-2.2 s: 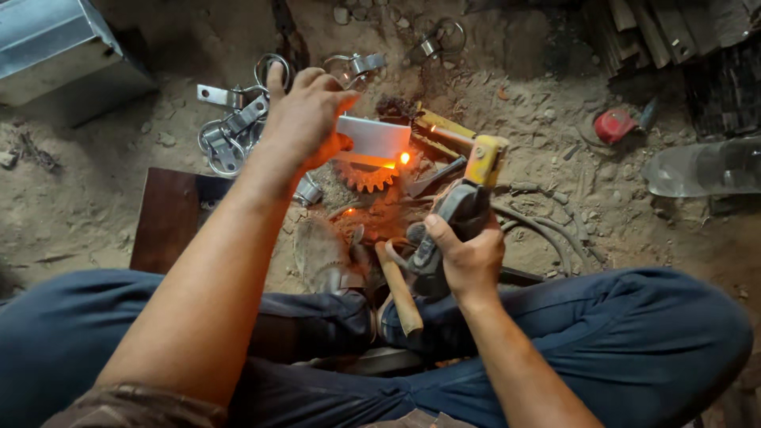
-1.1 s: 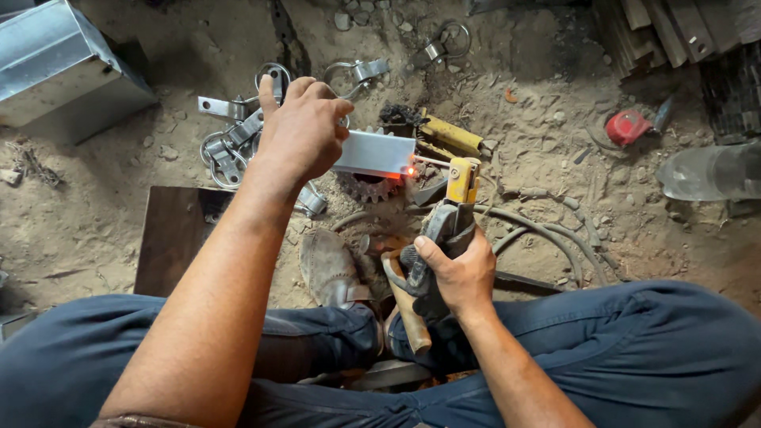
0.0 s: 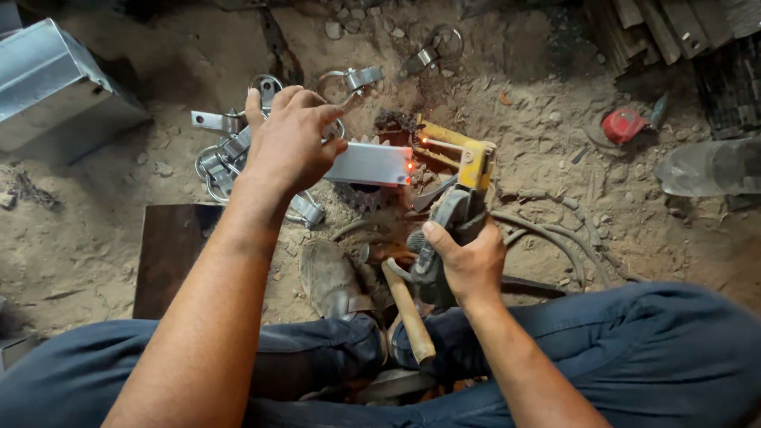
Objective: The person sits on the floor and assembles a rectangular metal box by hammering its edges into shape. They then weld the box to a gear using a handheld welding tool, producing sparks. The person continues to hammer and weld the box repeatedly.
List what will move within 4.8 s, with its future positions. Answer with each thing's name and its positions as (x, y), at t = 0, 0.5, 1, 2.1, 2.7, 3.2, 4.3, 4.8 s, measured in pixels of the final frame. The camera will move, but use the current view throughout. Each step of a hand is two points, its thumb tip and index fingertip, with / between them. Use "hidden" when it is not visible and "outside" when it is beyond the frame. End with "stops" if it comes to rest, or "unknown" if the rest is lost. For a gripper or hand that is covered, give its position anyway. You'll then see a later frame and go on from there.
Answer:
small rectangular sheet-metal box: (359, 163) (356, 164) (352, 160) (356, 167) (335, 203) (336, 211) (341, 188) (338, 185)
yellow and black welding electrode holder: (460, 207) (452, 213) (454, 207) (478, 188) (488, 212) (481, 221) (474, 213) (501, 182)
left hand: (343, 145)/(340, 113) (343, 146)/(339, 114) (326, 142)/(332, 118) (331, 173)/(347, 145) (313, 183)/(320, 180) (323, 184)/(324, 176) (316, 181)/(330, 173) (340, 214)/(338, 160)
right hand: (424, 221)/(442, 214) (419, 232)/(440, 224) (422, 234)/(444, 219) (451, 211)/(454, 201) (466, 229)/(458, 218) (462, 230)/(451, 222) (444, 233)/(444, 223) (500, 163)/(489, 170)

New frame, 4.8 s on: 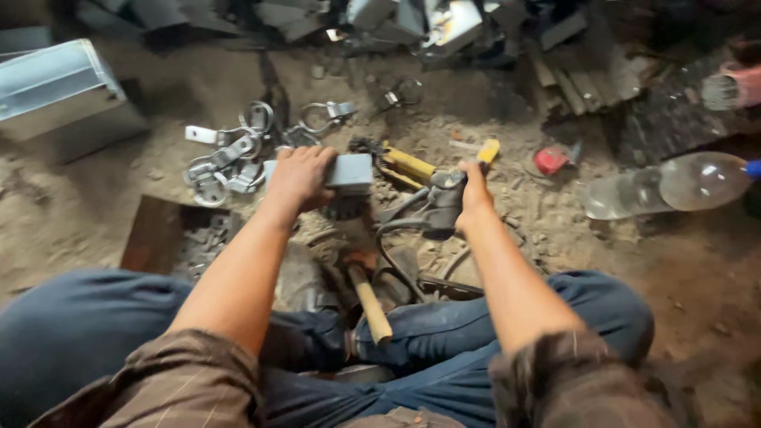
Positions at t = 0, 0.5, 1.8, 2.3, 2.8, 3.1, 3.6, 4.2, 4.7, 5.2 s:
small rectangular sheet-metal box: (335, 172) (343, 170) (345, 146) (344, 160) (350, 154) (352, 154) (346, 154) (336, 163) (341, 192) (339, 197)
yellow and black welding electrode holder: (464, 182) (489, 208) hidden (491, 192) stops
wooden-handled hammer: (366, 295) (366, 295) (447, 149) (373, 173) (395, 188) (416, 184) (405, 194) (426, 193) (421, 201) (408, 203)
left hand: (336, 197)/(337, 153) (336, 196)/(340, 147) (334, 193)/(339, 170) (338, 198)/(344, 183) (339, 200)/(345, 185) (342, 201)/(346, 185) (343, 201)/(346, 182) (332, 145)/(333, 150) (348, 182)/(334, 178) (349, 183)/(332, 178)
right hand: (463, 163)/(454, 170) (490, 188)/(495, 197) (446, 185)/(434, 195) (368, 204)/(371, 192) (384, 213)/(396, 220) (403, 211)/(415, 216) (392, 214)/(410, 213) (414, 212)/(424, 221) (408, 211)/(419, 219) (401, 211)/(408, 220)

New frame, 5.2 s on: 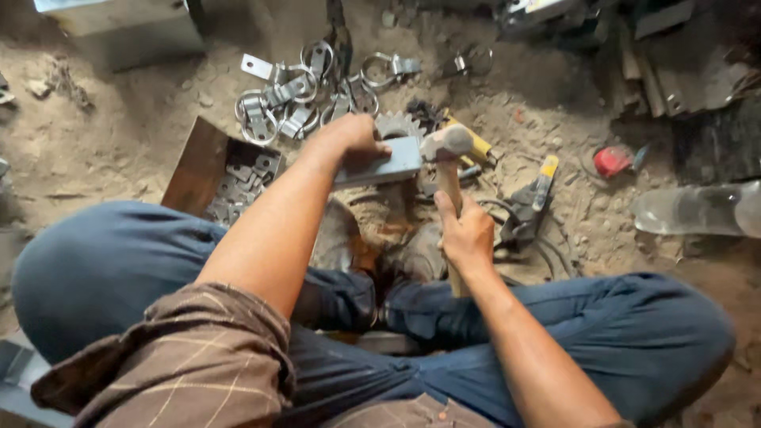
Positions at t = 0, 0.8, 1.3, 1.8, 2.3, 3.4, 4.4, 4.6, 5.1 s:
small rectangular sheet-metal box: (375, 164) (418, 123) (414, 130) (411, 132) (420, 131) (426, 132) (379, 157) (375, 170) (381, 163)
wooden-handled hammer: (448, 187) (487, 174) (458, 172) (444, 173) (461, 178) (488, 183) (440, 190) (443, 184) (454, 198)
left hand: (388, 152)/(372, 142) (406, 145)/(405, 148) (395, 174)/(413, 146) (397, 173)/(412, 155) (398, 171)/(412, 154) (407, 160)/(410, 154) (388, 155)/(377, 148) stops
right hand: (440, 194)/(445, 204) (473, 185)/(473, 207) (441, 189)/(451, 197) (428, 189)/(445, 193) (445, 193)/(449, 199) (470, 195)/(469, 214) (431, 203)/(441, 216) (435, 195)/(443, 208) (440, 205)/(445, 226)

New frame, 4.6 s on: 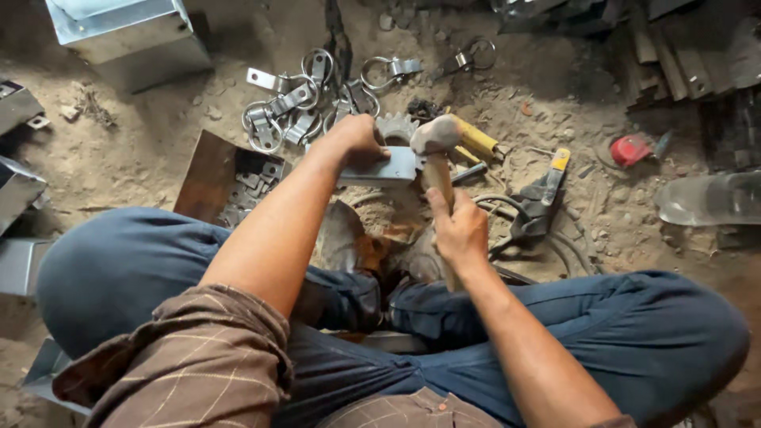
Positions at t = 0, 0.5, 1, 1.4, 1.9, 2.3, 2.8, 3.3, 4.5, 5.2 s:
small rectangular sheet-metal box: (371, 168) (375, 163) (382, 143) (390, 136) (396, 128) (400, 132) (391, 150) stops
yellow and black welding electrode holder: (547, 190) (547, 190) (547, 190) (547, 190) (544, 186) (550, 179) (548, 156) (527, 151) (573, 155) (489, 201)
wooden-handled hammer: (438, 178) (453, 200) (409, 247) (438, 266) stops
left hand: (385, 155)/(372, 144) (386, 151)/(375, 143) (389, 133)/(392, 126) (387, 153)/(396, 113) (382, 151)/(396, 120) (377, 153)/(392, 119) (484, 170)/(482, 146) (499, 168)/(494, 164) (519, 164)/(535, 158) (406, 195)/(407, 173)
right hand: (429, 189)/(439, 203) (438, 199)/(444, 220) (410, 254)/(423, 248) (541, 161)/(566, 167) (526, 186)/(530, 194) (540, 176)/(551, 184) (535, 162)/(533, 163) (517, 180)/(525, 152) (516, 180)/(544, 161) (455, 202)/(471, 199)

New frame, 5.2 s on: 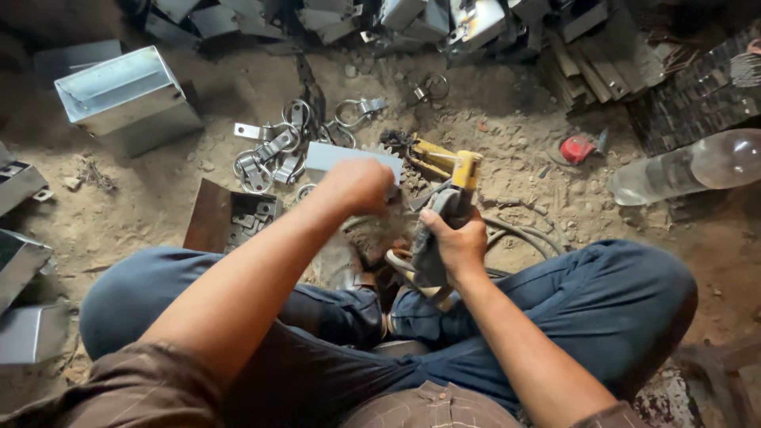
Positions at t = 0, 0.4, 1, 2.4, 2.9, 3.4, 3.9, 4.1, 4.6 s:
small rectangular sheet-metal box: (347, 162) (359, 165) (368, 157) stops
yellow and black welding electrode holder: (452, 204) (430, 202) stops
left hand: (378, 213)/(377, 193) (355, 181)/(362, 157) (358, 185)/(359, 163) (359, 183)/(363, 118) (357, 182)/(364, 118) (357, 181)/(363, 120) (357, 179)/(364, 122) (358, 182)/(363, 124) (359, 186)/(364, 125)
right hand: (424, 213)/(440, 208) (403, 215)/(421, 211) (404, 215)/(424, 206) (401, 217)/(423, 205) (401, 217)/(423, 205) (401, 218)/(424, 207) stops

